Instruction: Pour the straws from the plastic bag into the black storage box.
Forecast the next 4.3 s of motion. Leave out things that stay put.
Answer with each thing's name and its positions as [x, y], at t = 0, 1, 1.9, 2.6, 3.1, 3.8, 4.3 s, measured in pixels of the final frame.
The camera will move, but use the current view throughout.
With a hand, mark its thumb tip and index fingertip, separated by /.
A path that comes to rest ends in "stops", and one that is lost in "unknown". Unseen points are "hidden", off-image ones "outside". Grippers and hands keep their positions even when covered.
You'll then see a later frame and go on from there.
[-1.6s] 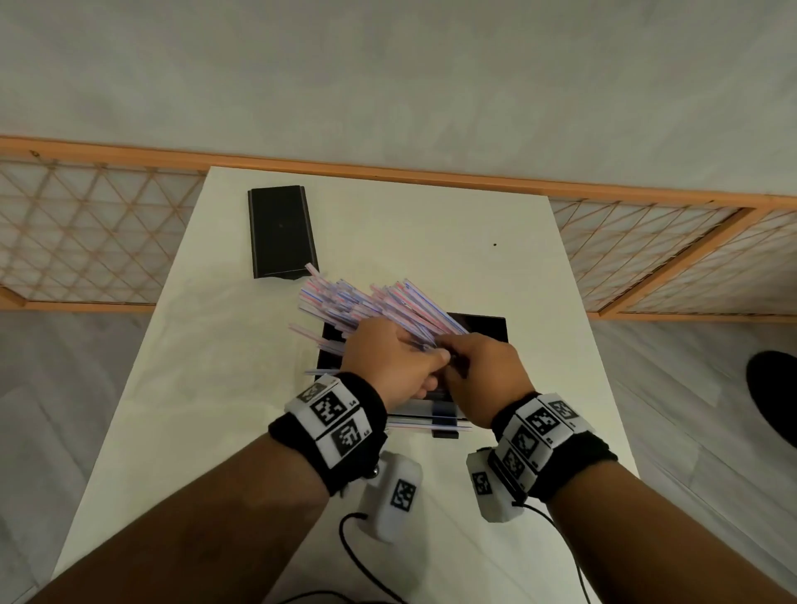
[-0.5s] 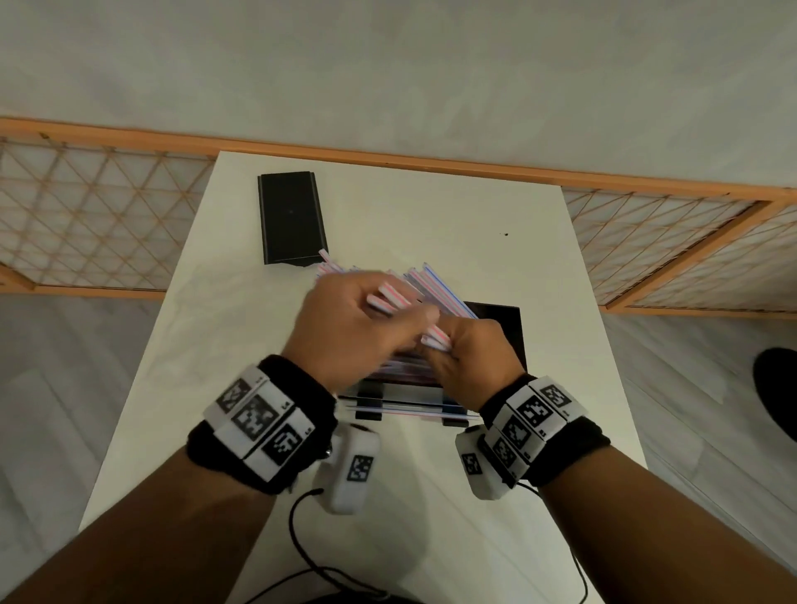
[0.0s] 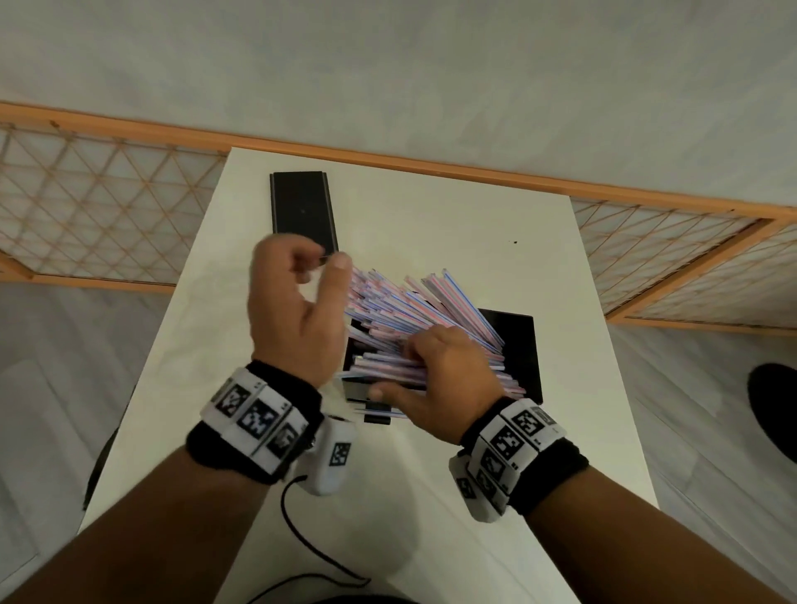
bunch of pink and blue striped straws: [413, 334] [407, 327] [410, 325] [425, 345] [425, 348] [425, 346] [417, 342]
left hand: [335, 257]/[321, 257] [337, 280]/[340, 307] [372, 291]/[360, 297] [387, 307]/[364, 306] [385, 309]/[364, 310] [370, 289]/[371, 313] [364, 269]/[366, 307]
right hand: [371, 389]/[407, 371] [408, 371]/[433, 355] [395, 365]/[421, 353] [423, 435]/[436, 430] [431, 429]/[424, 425] [447, 448]/[429, 429] [421, 376]/[453, 358]

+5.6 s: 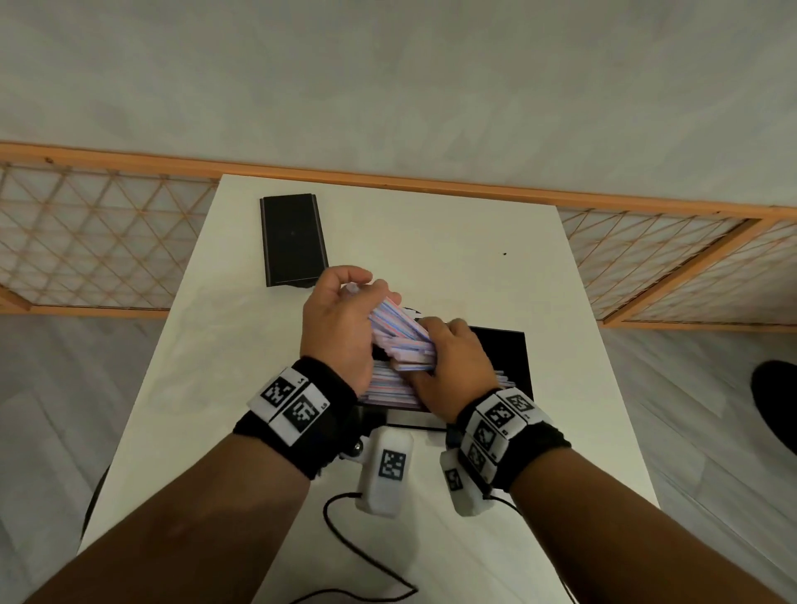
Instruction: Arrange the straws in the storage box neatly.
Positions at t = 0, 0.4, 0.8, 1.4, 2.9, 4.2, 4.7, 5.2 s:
bunch of pink and blue striped straws: [401, 349] [399, 360] [400, 364] [410, 376] [400, 357] [458, 363] [435, 365] [428, 372]
left hand: [382, 291]/[373, 287] [326, 292]/[323, 298] [360, 299]/[350, 294] [419, 297]/[409, 295] [371, 282]/[331, 256] [395, 302]/[407, 319] [414, 305]/[414, 333] [406, 318]/[406, 312]
right hand: [394, 366]/[409, 330] [373, 385]/[394, 331] [420, 368]/[435, 341] [397, 442]/[399, 347] [383, 402]/[415, 329] [411, 445]/[391, 361] [431, 394]/[415, 352] [430, 387]/[429, 354]

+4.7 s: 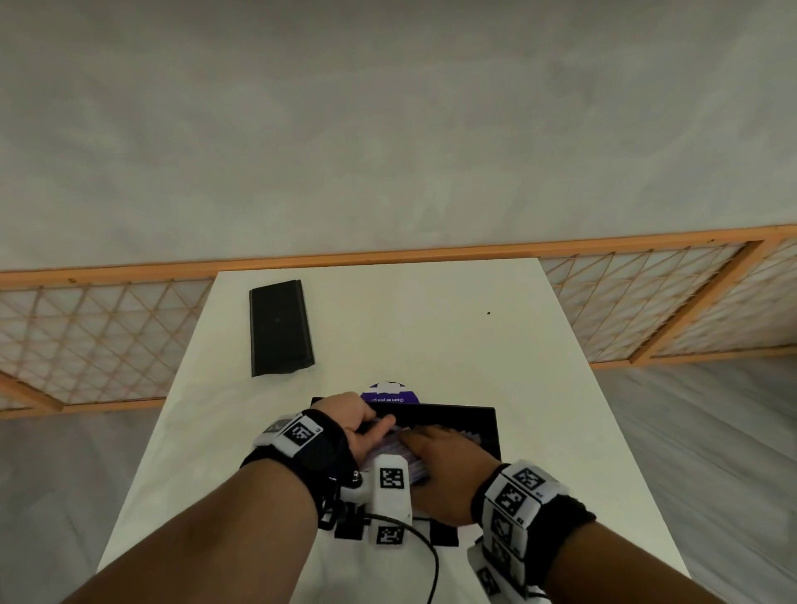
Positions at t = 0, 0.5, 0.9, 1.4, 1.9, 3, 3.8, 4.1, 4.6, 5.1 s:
bunch of pink and blue striped straws: [405, 451] [397, 459] [378, 457] [343, 452] [364, 452] [367, 459] [381, 458] [377, 473] [384, 486] [381, 477]
black storage box: [407, 458] [407, 458] [407, 458] [407, 458] [407, 458] [407, 458] [410, 453] [407, 479] [405, 474] [403, 467]
left hand: [381, 387]/[387, 415] [373, 403]/[368, 398] [356, 383]/[357, 405] [285, 344]/[312, 348] [313, 401]/[311, 418] [305, 363]/[329, 379] [358, 445]/[344, 408] [376, 507]/[345, 447] [297, 436]/[292, 415] [329, 407]/[312, 386]
right hand: [388, 491]/[384, 439] [397, 478]/[400, 438] [377, 464]/[388, 409] [345, 419]/[357, 430] [336, 507]/[384, 418] [342, 512]/[377, 423] [371, 521]/[406, 435] [362, 568]/[395, 457] [287, 556]/[324, 487] [299, 549]/[351, 444]

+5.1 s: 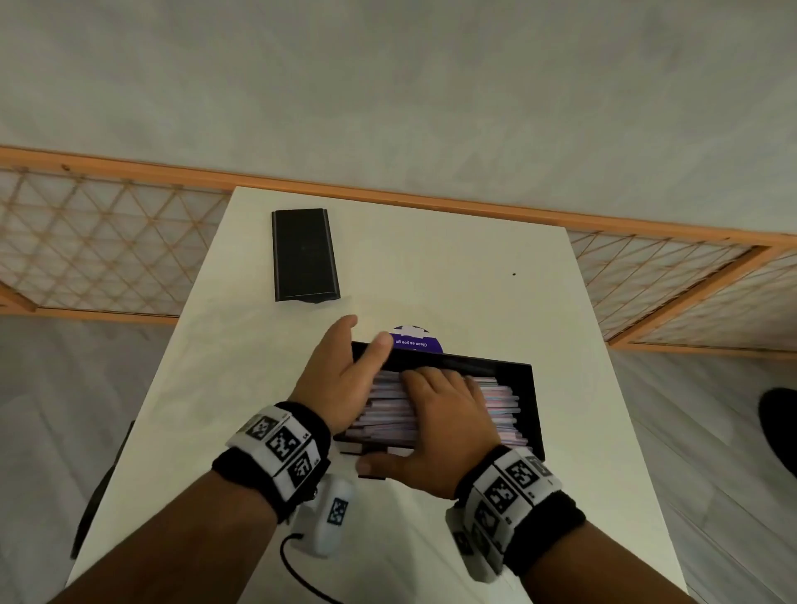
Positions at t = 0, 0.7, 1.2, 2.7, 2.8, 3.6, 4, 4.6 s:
bunch of pink and blue striped straws: [430, 408] [433, 418] [447, 420] [431, 427] [430, 426] [422, 442] stops
black storage box: [440, 403] [436, 413] [448, 418] [431, 423] [431, 422] [427, 431] stops
left hand: [388, 335]/[360, 314] [407, 467]/[411, 400] [431, 376]/[426, 353] [431, 485]/[421, 414] [432, 486]/[419, 411] [421, 493]/[411, 423] [425, 499]/[406, 413] [421, 495]/[406, 427]
right hand: [358, 462]/[397, 375] [435, 479]/[446, 397] [404, 531]/[411, 506] [420, 488]/[430, 412] [419, 490]/[430, 409] [412, 499]/[421, 425] [413, 504]/[419, 426] [405, 505]/[415, 430]

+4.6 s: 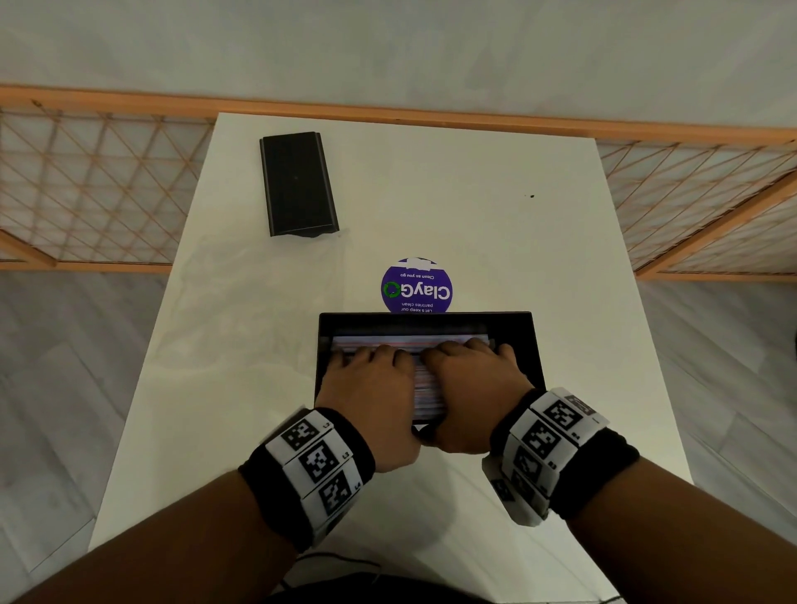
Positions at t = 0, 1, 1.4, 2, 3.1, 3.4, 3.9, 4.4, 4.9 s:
left hand: [425, 426]/[409, 360] [419, 428]/[404, 371] [422, 430]/[403, 365] [421, 429]/[405, 361] [418, 430]/[403, 374] [416, 429]/[405, 370] [413, 426]/[413, 359] [412, 426]/[409, 373] [409, 426]/[403, 375]
right hand: [408, 435]/[418, 362] [428, 435]/[434, 374] [412, 436]/[419, 362] [414, 434]/[418, 361] [418, 439]/[436, 370] [424, 435]/[425, 372] [423, 436]/[410, 366] [422, 436]/[419, 383] [426, 439]/[418, 381]

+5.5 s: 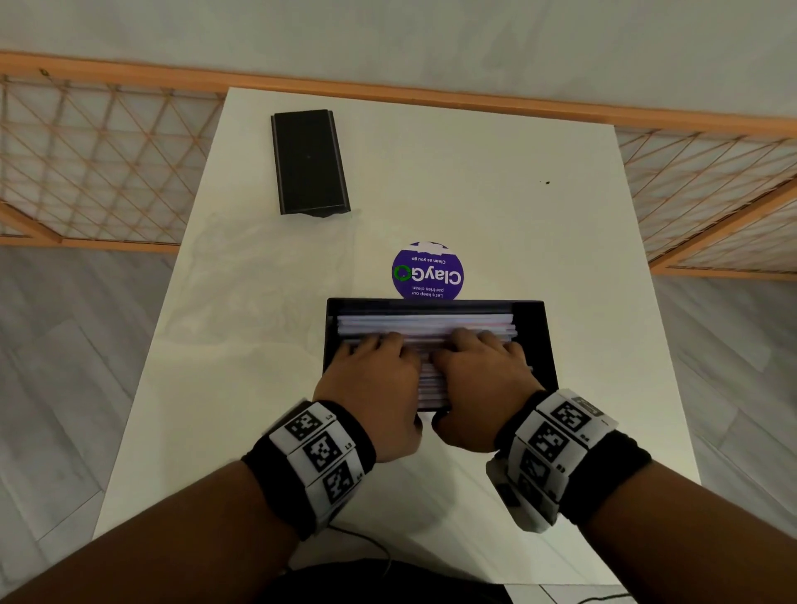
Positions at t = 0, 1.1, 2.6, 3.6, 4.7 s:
right hand: [435, 419]/[429, 372] [444, 423]/[439, 375] [436, 428]/[429, 387] [442, 429]/[429, 388] [448, 425]/[442, 392]

